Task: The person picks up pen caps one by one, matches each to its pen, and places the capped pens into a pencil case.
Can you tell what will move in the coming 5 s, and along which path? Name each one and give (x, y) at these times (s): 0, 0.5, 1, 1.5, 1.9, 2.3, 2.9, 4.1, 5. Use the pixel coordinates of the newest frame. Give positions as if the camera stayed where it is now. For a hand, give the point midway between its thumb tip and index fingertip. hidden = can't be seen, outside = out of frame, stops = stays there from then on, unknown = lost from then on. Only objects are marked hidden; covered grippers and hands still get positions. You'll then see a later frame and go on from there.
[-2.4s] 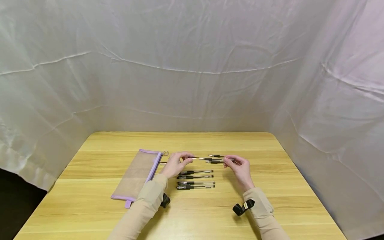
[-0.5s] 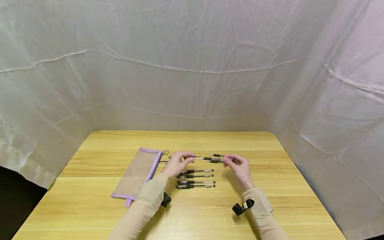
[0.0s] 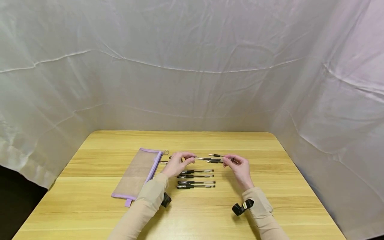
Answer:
black gel pen with clear barrel: (214, 159) (212, 160) (211, 161) (206, 161) (201, 163) (197, 166) stops
clear pen cap with black clip: (197, 158) (198, 159) (197, 160) (193, 159) (188, 161) (185, 164) (185, 167) stops
left hand: (197, 158) (199, 160) (198, 161) (195, 159) (190, 161) (186, 164) (185, 167) (180, 164) (179, 164)
right hand: (225, 158) (223, 158) (222, 159) (220, 160) (217, 164) (213, 166) (211, 167) (231, 162) (229, 163)

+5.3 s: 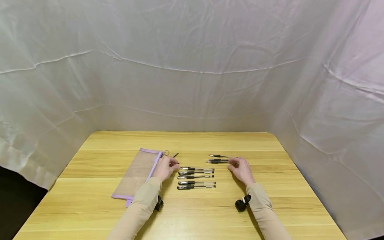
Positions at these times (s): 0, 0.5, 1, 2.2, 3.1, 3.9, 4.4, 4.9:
clear pen cap with black clip: hidden hidden hidden (167, 164) (166, 164) (165, 163) (167, 160) (171, 157)
left hand: (180, 165) (180, 165) (179, 165) (173, 164) (167, 164) (165, 164) (168, 160) (173, 159)

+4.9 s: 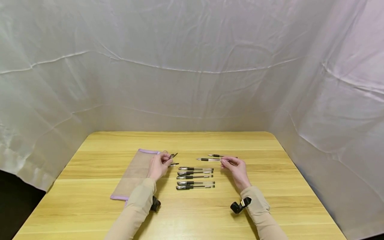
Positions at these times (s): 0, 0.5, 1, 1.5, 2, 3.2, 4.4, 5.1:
black gel pen with clear barrel: (212, 160) (212, 160) (208, 159) (207, 159) (206, 159) (208, 158) (205, 159) (204, 159)
clear pen cap with black clip: (170, 157) (172, 158) (181, 158) (184, 160) (188, 160) stops
left hand: (172, 159) (175, 157) (181, 157) (184, 159) (186, 159) (186, 158) (189, 158) (190, 159)

